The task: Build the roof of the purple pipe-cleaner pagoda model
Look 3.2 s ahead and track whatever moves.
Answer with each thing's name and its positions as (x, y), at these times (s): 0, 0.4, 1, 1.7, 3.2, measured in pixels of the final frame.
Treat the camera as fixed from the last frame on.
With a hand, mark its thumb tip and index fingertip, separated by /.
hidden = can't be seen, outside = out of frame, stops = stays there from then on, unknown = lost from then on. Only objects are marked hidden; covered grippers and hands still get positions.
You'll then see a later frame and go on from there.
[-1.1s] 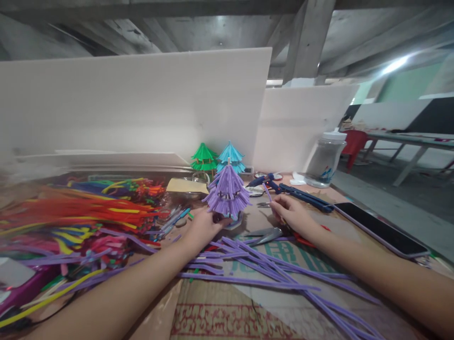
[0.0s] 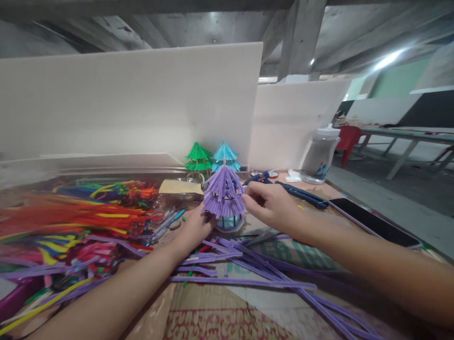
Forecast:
right hand: (244, 200)/(254, 208) (240, 206)/(248, 215) (238, 208)/(246, 215) (236, 205)/(243, 214) (242, 193)/(234, 178)

